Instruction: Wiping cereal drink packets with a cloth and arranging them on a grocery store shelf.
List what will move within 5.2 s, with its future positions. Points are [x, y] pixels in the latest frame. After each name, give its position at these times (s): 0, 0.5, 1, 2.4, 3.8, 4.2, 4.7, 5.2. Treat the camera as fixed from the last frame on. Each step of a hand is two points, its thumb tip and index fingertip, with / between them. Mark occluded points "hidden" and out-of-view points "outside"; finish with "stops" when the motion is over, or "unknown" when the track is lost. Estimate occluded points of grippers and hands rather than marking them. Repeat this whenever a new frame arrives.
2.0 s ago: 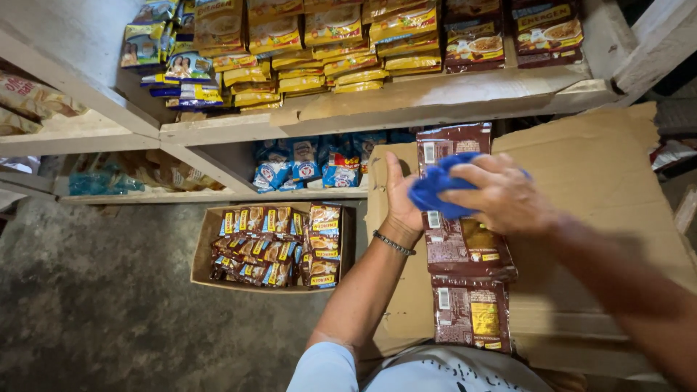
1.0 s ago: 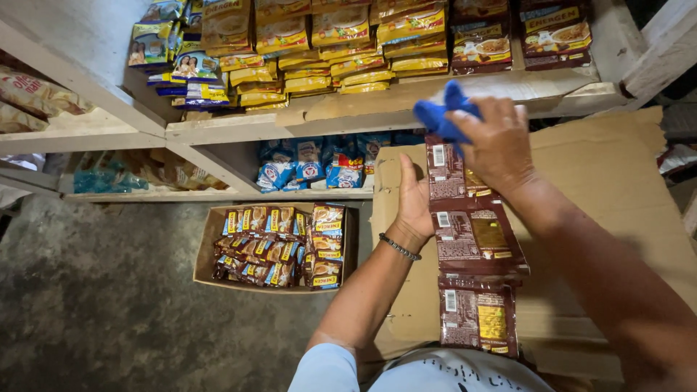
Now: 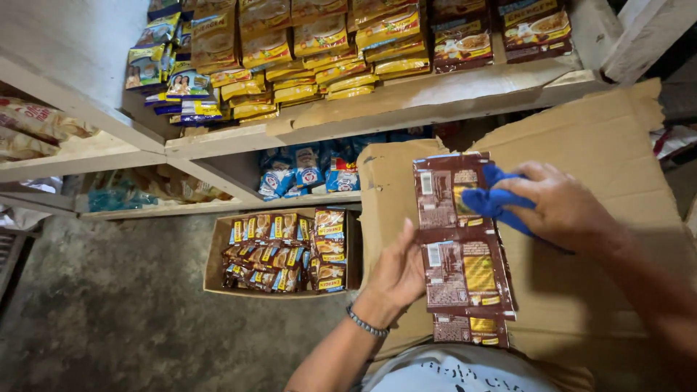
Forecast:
blue cloth: [501, 201] [510, 177] [525, 243] [450, 133] [468, 143] [452, 229] [425, 179] [433, 186]
brown Energen sachet strip: [462, 246] [474, 260] [512, 303] [478, 250] [474, 252] [470, 255] [475, 249] [472, 258]
left hand: [405, 214]/[442, 215] [466, 306]/[464, 315] [461, 322]/[490, 298] [402, 163]/[460, 167] [399, 165]/[465, 167] [397, 162]/[459, 167] [402, 167]/[451, 165] [400, 170]/[444, 169]
right hand: [506, 208]/[499, 190] [519, 184]/[512, 160] [513, 270]/[490, 262] [453, 156]/[447, 132] [477, 163]/[474, 142] [467, 260]/[446, 238] [439, 190]/[433, 172] [433, 209]/[441, 185]

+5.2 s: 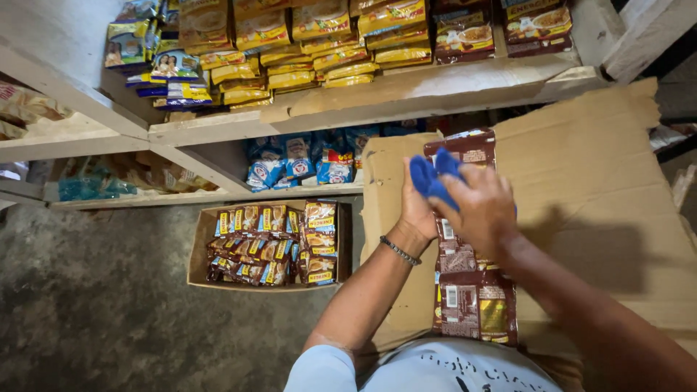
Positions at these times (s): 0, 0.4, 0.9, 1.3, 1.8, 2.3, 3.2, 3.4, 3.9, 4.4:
blue cloth: [436, 179] [449, 276] [497, 169] [473, 207] [439, 268] [472, 202] [495, 175] [471, 180] [552, 208] [496, 151]
brown Energen sachet strip: [470, 253] [469, 235] [476, 241] [465, 243] [458, 227] [460, 240] [473, 243] [476, 246] [477, 239] [486, 242]
left hand: [401, 162]/[443, 162] [410, 157]/[467, 161] [452, 221]/[475, 219] [434, 207]/[472, 217] [400, 202]/[459, 213] [396, 202]/[458, 210] [471, 365]/[487, 345] [471, 349]/[485, 330] [453, 171]/[471, 177] [451, 163]/[484, 173]
right hand: [434, 202]/[444, 177] [470, 294]/[449, 276] [499, 181]/[508, 163] [480, 227]/[485, 209] [444, 291]/[434, 268] [486, 224]/[473, 206] [497, 186]/[506, 162] [476, 195]/[478, 172] [529, 209]/[514, 189] [501, 161]/[511, 136]

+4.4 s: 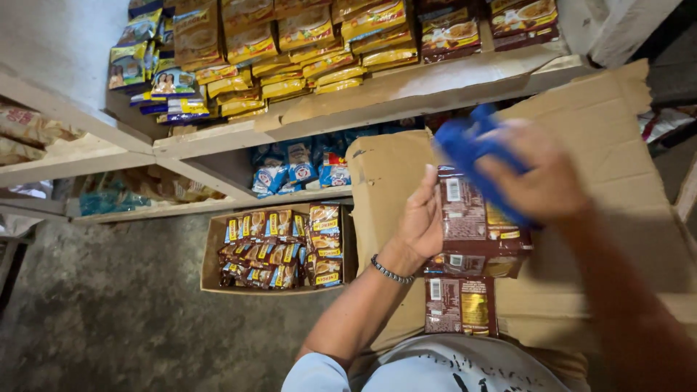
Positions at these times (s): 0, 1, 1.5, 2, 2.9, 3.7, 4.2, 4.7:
blue cloth: [479, 155] [452, 149] [420, 162] [434, 180] [521, 204] [530, 160] [365, 221] [413, 145]
brown Energen sachet strip: [475, 244] [466, 249] [466, 252] [464, 253] [462, 248] [461, 231] [451, 207] [452, 238]
left hand: [438, 167]/[469, 176] [398, 176]/[457, 180] [393, 183]/[454, 179] [391, 183]/[454, 183] [430, 205]/[463, 203] [448, 190]/[469, 180] [386, 176]/[435, 204] [402, 172]/[453, 169]
right hand: [485, 164]/[492, 140] [460, 159]/[471, 151] [429, 175]/[436, 162] [456, 197]/[456, 175] [518, 216]/[528, 205] [523, 167]/[539, 150] [400, 241]/[401, 213] [445, 161]/[451, 140]

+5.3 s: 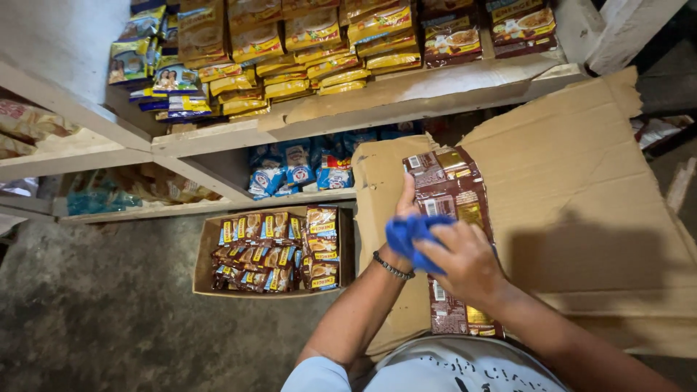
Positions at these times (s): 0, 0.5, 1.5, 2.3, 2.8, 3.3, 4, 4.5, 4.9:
blue cloth: [416, 237] [514, 282] [549, 362] stops
brown Energen sachet strip: [455, 213] [458, 235] [472, 153] [467, 223] [448, 227] [438, 167] [490, 88] [512, 100] [522, 98]
left hand: [404, 177]/[434, 219] [415, 156]/[460, 161] outside [388, 138]/[468, 155] [412, 185]/[433, 176] [402, 134]/[414, 117] [443, 171]/[456, 144] [463, 240]/[475, 220] [463, 239]/[467, 220]
right hand: [426, 264]/[419, 241] [520, 292]/[509, 265] [494, 246]/[477, 225] [523, 162]/[520, 131] [458, 137]/[470, 110] [464, 131]/[461, 98] outside outside [578, 15]/outside

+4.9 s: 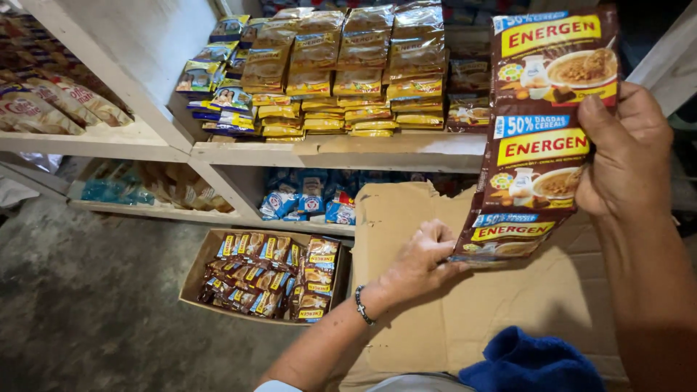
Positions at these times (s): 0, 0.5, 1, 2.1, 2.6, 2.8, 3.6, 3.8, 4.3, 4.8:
brown Energen sachet strip: [538, 155] [538, 153] [497, 228] [474, 260] [473, 259] [473, 258] [470, 257] [471, 254] [468, 255] [456, 262]
left hand: [469, 271]/[475, 254] [467, 268]/[480, 248] [461, 287]/[475, 294] [447, 329]/[447, 341] [434, 313]/[442, 313] [428, 311]/[443, 307] [445, 330]/[450, 308] [448, 331]/[451, 312] [422, 304]/[433, 306] [431, 289]/[428, 278]
right hand: [588, 98]/[591, 82] [588, 95]/[599, 87] [520, 187]/[521, 183] [485, 246]/[480, 228] [488, 248]/[481, 233] [499, 253]/[470, 249] [492, 317]/[493, 330] [490, 315]/[489, 334] [489, 314]/[500, 332] [488, 337]/[492, 341]

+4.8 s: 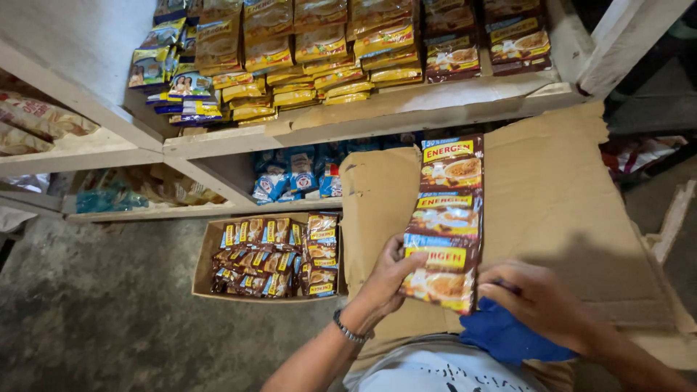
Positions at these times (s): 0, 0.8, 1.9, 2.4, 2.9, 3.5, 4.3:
brown Energen sachet strip: [446, 220] [440, 238] [501, 14] outside outside stops
left hand: [423, 252]/[421, 240] [409, 280]/[408, 242] [481, 73]/[474, 31] [453, 27]/[447, 33] [465, 49]/[445, 9] [452, 51]/[447, 15] [471, 61]/[454, 14]
right hand: [486, 290]/[490, 292] [580, 233]/[608, 202] outside outside [463, 10]/outside [470, 13]/[466, 5] [467, 23]/[468, 16]

